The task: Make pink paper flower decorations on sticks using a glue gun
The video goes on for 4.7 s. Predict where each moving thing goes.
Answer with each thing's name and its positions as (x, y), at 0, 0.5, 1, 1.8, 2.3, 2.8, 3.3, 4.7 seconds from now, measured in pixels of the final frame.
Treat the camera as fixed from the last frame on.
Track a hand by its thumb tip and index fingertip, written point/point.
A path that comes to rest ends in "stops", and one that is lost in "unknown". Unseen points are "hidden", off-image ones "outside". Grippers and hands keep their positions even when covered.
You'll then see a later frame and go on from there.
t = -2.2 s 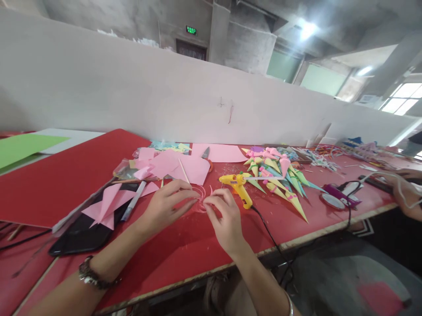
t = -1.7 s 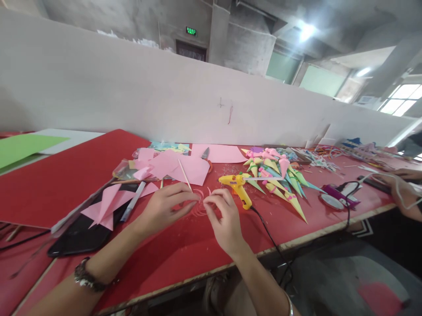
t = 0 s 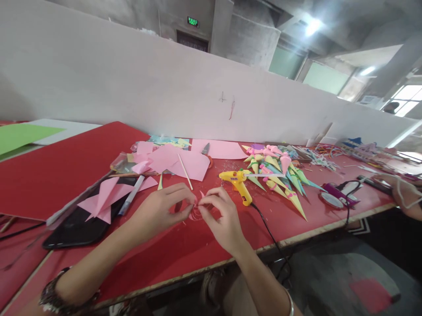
pink paper swirl flower: (196, 208) (195, 213) (195, 212) (198, 205) (199, 204) (198, 201) (193, 198) (189, 200)
left hand: (187, 203)/(191, 209) (190, 205)/(191, 215) (190, 204)/(191, 214) (189, 205)/(192, 213) (189, 206)/(191, 213) (187, 198)/(182, 203) (176, 193)/(178, 201) (191, 206)/(197, 183)

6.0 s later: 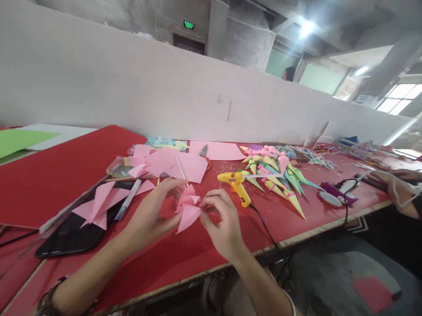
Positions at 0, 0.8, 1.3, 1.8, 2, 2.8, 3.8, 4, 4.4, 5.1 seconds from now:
left hand: (178, 205)/(187, 187) (180, 217)/(188, 175) (188, 218)/(195, 192) (192, 217)/(195, 214) (189, 215)/(196, 208) (193, 221)/(200, 191) (190, 217)/(197, 195) (190, 218)/(197, 198) (191, 216)/(198, 195) (192, 220)/(196, 210)
right hand: (203, 211)/(198, 211) (200, 208)/(195, 200) (195, 215)/(184, 206) (189, 229)/(188, 202) (196, 222)/(195, 200) (182, 225)/(183, 205) (189, 221)/(191, 196) (189, 220)/(193, 194) (190, 219)/(191, 196) (187, 222)/(194, 202)

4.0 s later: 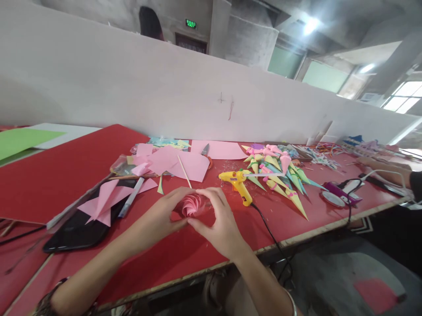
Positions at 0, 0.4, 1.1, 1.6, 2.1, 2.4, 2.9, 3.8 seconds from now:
pink paper swirl flower: (192, 205) (190, 206) (190, 207) (188, 213) (187, 216) (183, 215) stops
left hand: (192, 216)/(198, 196) (192, 214)/(199, 193) (193, 218)/(197, 208) (190, 221)/(192, 215) (187, 220)/(201, 207) (195, 217)/(188, 223) (192, 217)/(187, 224) (188, 217)/(184, 222)
right hand: (191, 218)/(195, 192) (191, 217)/(192, 194) (188, 220)/(196, 200) (183, 224)/(185, 206) (181, 224)/(180, 210) (187, 219)/(181, 214) (190, 216)/(182, 221) (178, 227)/(183, 206)

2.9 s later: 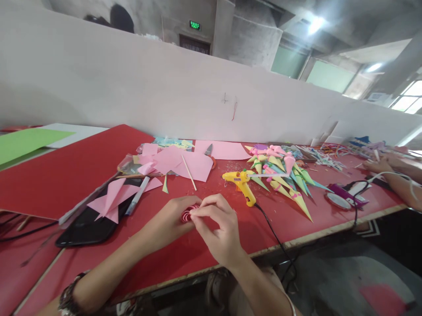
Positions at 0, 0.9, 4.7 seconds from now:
pink paper cone: (112, 195) (112, 195) (165, 196)
yellow glue gun: (241, 181) (241, 181) (230, 186)
left hand: (197, 216)/(192, 222) (193, 215)/(190, 220) (176, 195)/(169, 200)
right hand: (196, 215)/(188, 219) (184, 225)/(188, 205) (225, 198)/(231, 191)

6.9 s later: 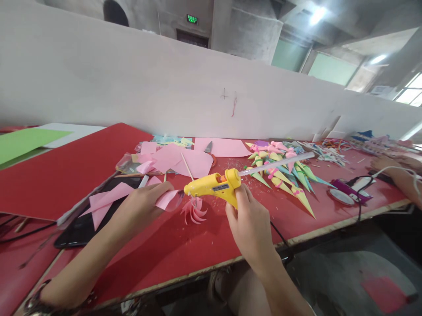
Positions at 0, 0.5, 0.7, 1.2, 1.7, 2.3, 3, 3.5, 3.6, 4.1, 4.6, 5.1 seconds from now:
pink paper cone: (167, 201) (171, 201) (173, 201) (173, 195) (173, 189) (166, 195) stops
right hand: (235, 201)/(227, 189) (221, 197)/(229, 187) (221, 197)/(230, 188) (220, 197)/(229, 187) (218, 198)/(228, 192) (221, 205)/(223, 197) (234, 200)/(228, 190) (224, 198)/(229, 186) (222, 198)/(229, 186) (226, 204)/(225, 191) (226, 202)/(224, 192) (232, 199)/(231, 186)

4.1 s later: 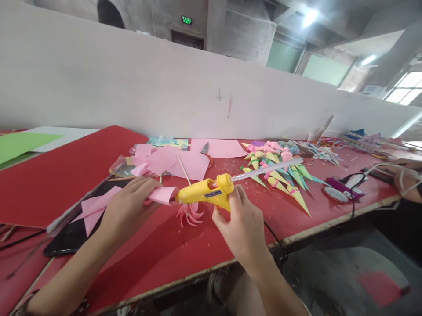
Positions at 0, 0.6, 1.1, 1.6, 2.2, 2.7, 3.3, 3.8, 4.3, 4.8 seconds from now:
pink paper swirl flower: (191, 213) (191, 213) (191, 213) (191, 213) (191, 213) (188, 215) (191, 215) (181, 230) (182, 221) (182, 221)
pink paper cone: (162, 195) (162, 197) (161, 197) (163, 196) (165, 195) (161, 193) (160, 207) (157, 208) (151, 209) (151, 209)
yellow glue gun: (210, 192) (212, 188) (218, 185) (239, 176) (240, 182) stops
right hand: (222, 206)/(220, 193) (222, 203)/(220, 194) (228, 200)/(227, 187) (239, 189)/(243, 184) (248, 197)/(251, 193) (191, 206)/(184, 202) (203, 211)/(197, 210) (190, 231)/(181, 234) (191, 224)/(185, 218) (182, 228)/(180, 216)

